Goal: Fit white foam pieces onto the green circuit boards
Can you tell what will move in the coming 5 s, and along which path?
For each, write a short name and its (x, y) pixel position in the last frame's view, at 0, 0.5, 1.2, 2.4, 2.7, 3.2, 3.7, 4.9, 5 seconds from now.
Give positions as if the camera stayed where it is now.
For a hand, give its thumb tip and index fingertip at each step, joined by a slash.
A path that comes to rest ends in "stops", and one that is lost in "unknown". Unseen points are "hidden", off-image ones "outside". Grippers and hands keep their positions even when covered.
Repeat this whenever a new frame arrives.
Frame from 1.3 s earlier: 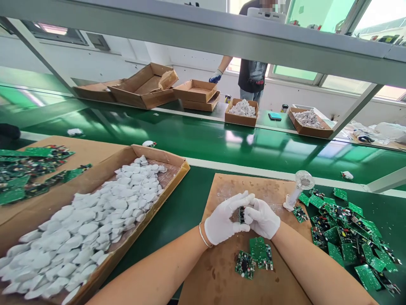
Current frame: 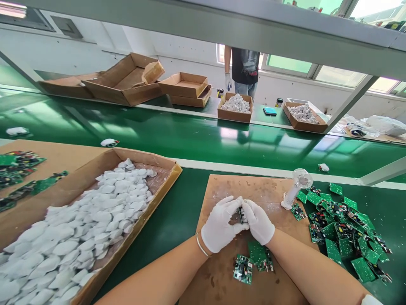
green circuit board: (242, 214) (243, 217) (236, 220) (239, 225) (241, 229) (240, 223) (233, 215) (243, 215) (242, 216)
white foam piece: hidden hidden (243, 217) (235, 226) (235, 227) (236, 228) (238, 213) stops
left hand: (245, 223)/(244, 199) (246, 222)/(247, 200) (241, 221)/(246, 211) (243, 229)/(253, 204) (244, 233)/(256, 210) (243, 232)/(252, 208) (244, 220)/(246, 198) (237, 216)/(242, 198) (234, 216)/(241, 199)
right hand: (242, 203)/(239, 210) (249, 199)/(244, 210) (237, 224)/(240, 218) (244, 213)/(246, 226) (239, 227)/(236, 228) (237, 226)/(235, 221) (242, 216)/(242, 211) (242, 227)/(242, 217) (240, 227)/(241, 216)

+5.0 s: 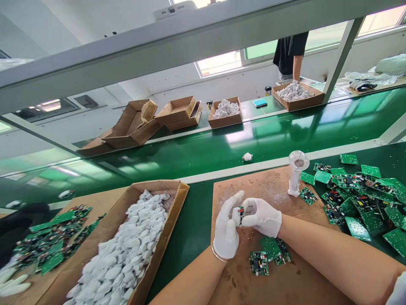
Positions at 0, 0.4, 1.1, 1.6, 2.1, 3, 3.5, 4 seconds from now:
white foam piece: (236, 215) (236, 214) (237, 215) (241, 214) (240, 213) (243, 206) (246, 208) (244, 209)
left hand: (232, 216)/(239, 197) (236, 208)/(246, 204) (235, 209)/(244, 198) (248, 225)/(237, 194) (247, 219)/(231, 194) (244, 213)/(240, 197) (246, 215)/(242, 198) (244, 217)/(237, 198)
right hand: (240, 225)/(243, 214) (239, 227)/(239, 212) (240, 225)/(237, 215) (247, 216)/(243, 216) (246, 212)/(237, 208) (247, 201)/(244, 208) (241, 203)/(243, 210) (243, 201)/(244, 211)

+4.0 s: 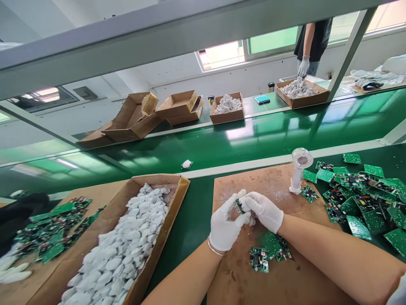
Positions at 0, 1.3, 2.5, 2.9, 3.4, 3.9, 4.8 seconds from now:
green circuit board: (240, 207) (241, 216) (237, 208) (245, 202) (240, 205) stops
white foam piece: (245, 205) (239, 219) (240, 205) (240, 203) (242, 206) (244, 207) (243, 204)
left hand: (245, 213)/(238, 194) (250, 214)/(247, 199) (245, 213)/(236, 193) (244, 212)/(237, 191) (248, 214)/(241, 192) (250, 215)/(246, 192) (250, 213)/(241, 192)
right hand: (245, 197)/(245, 207) (240, 208)/(249, 215) (247, 205)/(241, 207) (246, 205)/(241, 206) (243, 204)/(244, 207) (243, 200)/(247, 211) (241, 207)/(242, 208)

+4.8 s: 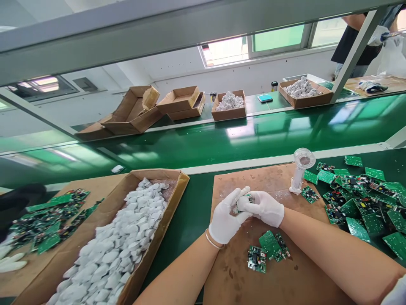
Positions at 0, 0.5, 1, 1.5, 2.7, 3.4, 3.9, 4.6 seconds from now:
white foam piece: (243, 202) (243, 203) (244, 201) (245, 203) (246, 207) (246, 208) (247, 209) (244, 207)
left hand: (249, 212)/(241, 190) (248, 211)/(241, 189) (247, 208)/(244, 193) (247, 209)/(240, 194) (252, 217)/(243, 199) (254, 223)/(243, 200) (252, 225)/(242, 199) (247, 215)/(243, 195)
right hand: (241, 205)/(242, 207) (244, 198)/(246, 207) (248, 193)/(245, 201) (241, 212)/(241, 202) (244, 205)/(246, 209) (246, 214)/(244, 211) (247, 206)/(241, 204) (246, 212)/(243, 203)

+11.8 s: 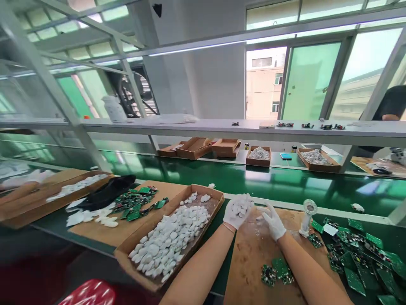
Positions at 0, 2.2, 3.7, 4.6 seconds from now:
handful of white foam pieces: (241, 205) (243, 214) (253, 214) (250, 216)
left hand: (242, 200)/(246, 199) (244, 207)/(244, 207) (259, 219)/(251, 208) (253, 211)/(248, 213)

